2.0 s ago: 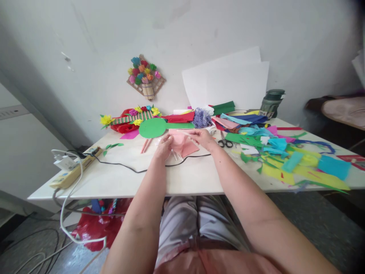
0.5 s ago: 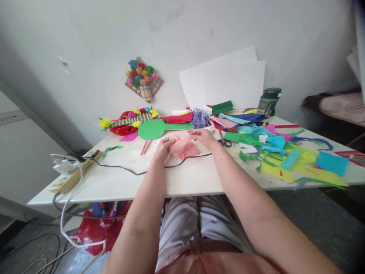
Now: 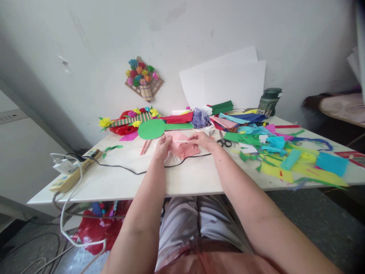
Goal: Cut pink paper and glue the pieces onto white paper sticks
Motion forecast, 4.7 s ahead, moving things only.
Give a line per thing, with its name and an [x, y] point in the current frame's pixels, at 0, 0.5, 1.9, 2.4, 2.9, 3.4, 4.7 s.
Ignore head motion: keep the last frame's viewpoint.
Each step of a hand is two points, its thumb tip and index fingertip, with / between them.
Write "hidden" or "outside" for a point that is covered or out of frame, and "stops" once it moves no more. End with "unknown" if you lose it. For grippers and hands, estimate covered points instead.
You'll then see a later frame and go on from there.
white paper stick: [182, 142] [191, 127] [182, 139] [183, 140] [184, 137] stops
left hand: [173, 137]/[173, 136] [178, 140]/[177, 140] [177, 142]/[176, 145] [178, 141]/[178, 144] [175, 139]/[174, 142] [173, 138]/[174, 141] [173, 138]/[174, 139]
right hand: [187, 143]/[188, 142] [192, 130]/[193, 129] [186, 141]/[186, 141] [186, 142]/[185, 141] [194, 128]/[191, 131] [189, 136]/[190, 137] [190, 137]/[192, 135]

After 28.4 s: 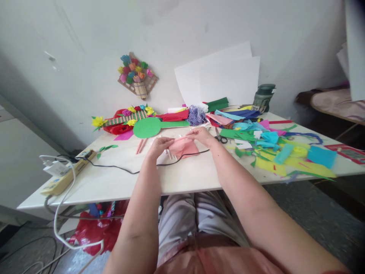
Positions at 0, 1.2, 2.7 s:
left hand: [174, 142]/[175, 140] [173, 139]/[170, 142] [171, 137]/[168, 137]

